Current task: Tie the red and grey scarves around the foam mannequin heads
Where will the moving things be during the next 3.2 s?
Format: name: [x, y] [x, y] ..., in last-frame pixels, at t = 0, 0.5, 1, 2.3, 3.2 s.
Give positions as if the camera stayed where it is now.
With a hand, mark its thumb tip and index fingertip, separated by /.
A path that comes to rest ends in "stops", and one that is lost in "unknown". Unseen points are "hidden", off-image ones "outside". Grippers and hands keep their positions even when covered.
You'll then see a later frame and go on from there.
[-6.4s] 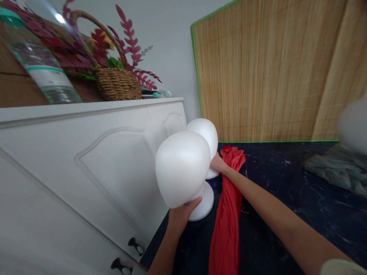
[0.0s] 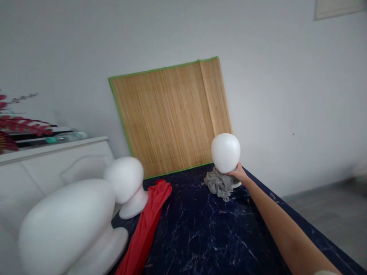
white foam mannequin head: [227, 157] [225, 155] [207, 211] stops
grey scarf: [219, 184] [206, 207] outside outside outside
left hand: [165, 181]/[162, 172] [156, 266]/[151, 238] outside [154, 271]/[155, 249] [180, 249]/[177, 218]
right hand: [225, 172]/[233, 161] [222, 185]/[219, 166] [222, 265]/[214, 212] [252, 231]/[241, 221] [295, 226]/[279, 224]

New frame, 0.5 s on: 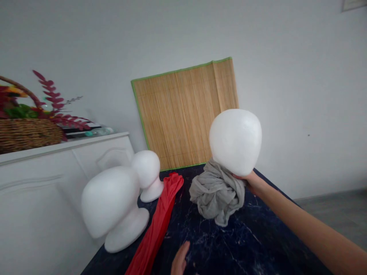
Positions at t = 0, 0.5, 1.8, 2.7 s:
white foam mannequin head: [235, 151] [217, 198] stops
grey scarf: [217, 194] outside [213, 252] [277, 260]
left hand: [177, 232]/[171, 214] outside/[186, 254] [174, 239]/[173, 224] [194, 225]/[191, 202]
right hand: [231, 176]/[229, 161] [229, 239]/[223, 200] [257, 218]/[247, 209] [298, 218]/[283, 215]

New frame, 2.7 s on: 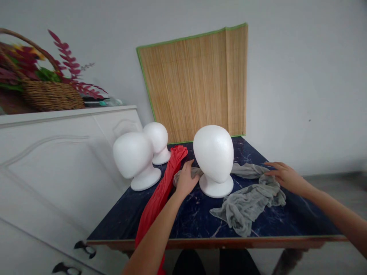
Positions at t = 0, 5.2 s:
grey scarf: [251, 197] [173, 174]

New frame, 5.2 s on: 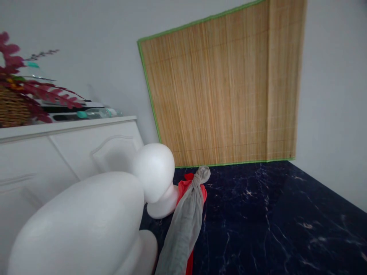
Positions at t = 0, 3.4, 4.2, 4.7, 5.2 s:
grey scarf: [185, 223] [190, 199] [160, 249] [167, 222] outside
red scarf: [185, 189] [185, 189] outside outside outside

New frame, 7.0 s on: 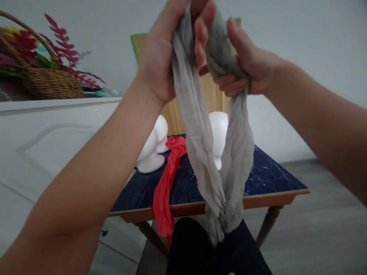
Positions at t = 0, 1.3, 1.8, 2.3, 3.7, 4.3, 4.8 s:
grey scarf: [213, 130] [237, 85] [241, 133] [246, 152] [219, 182] [212, 171] [204, 165]
left hand: outside [179, 108]/[184, 105] [182, 139]/[183, 139] [199, 157]/[203, 159] [210, 164]/[213, 161] [198, 159]/[198, 157] [187, 168]/[189, 166]
right hand: [222, 24]/[204, 79] [282, 67]/[281, 70] [262, 133]/[256, 132] [257, 156]/[255, 159] [220, 169]/[220, 171] [227, 164]/[232, 166] [227, 163]/[230, 163]

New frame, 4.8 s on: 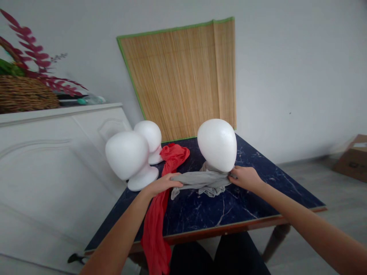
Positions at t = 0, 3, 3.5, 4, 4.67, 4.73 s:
white foam mannequin head: [217, 150] [313, 91] [261, 105] [229, 122] stops
grey scarf: [204, 181] [289, 155] [256, 134] [243, 144] [236, 140] [236, 140]
left hand: [184, 187]/[186, 183] [252, 160]/[248, 149] [249, 175]/[245, 164] [247, 176]/[245, 168] [235, 170]/[239, 167] [231, 169]/[237, 166]
right hand: [230, 177]/[233, 176] [286, 120]/[308, 110] [251, 120]/[262, 116] [226, 134]/[237, 129] [233, 160]/[237, 152] [235, 165]/[237, 157]

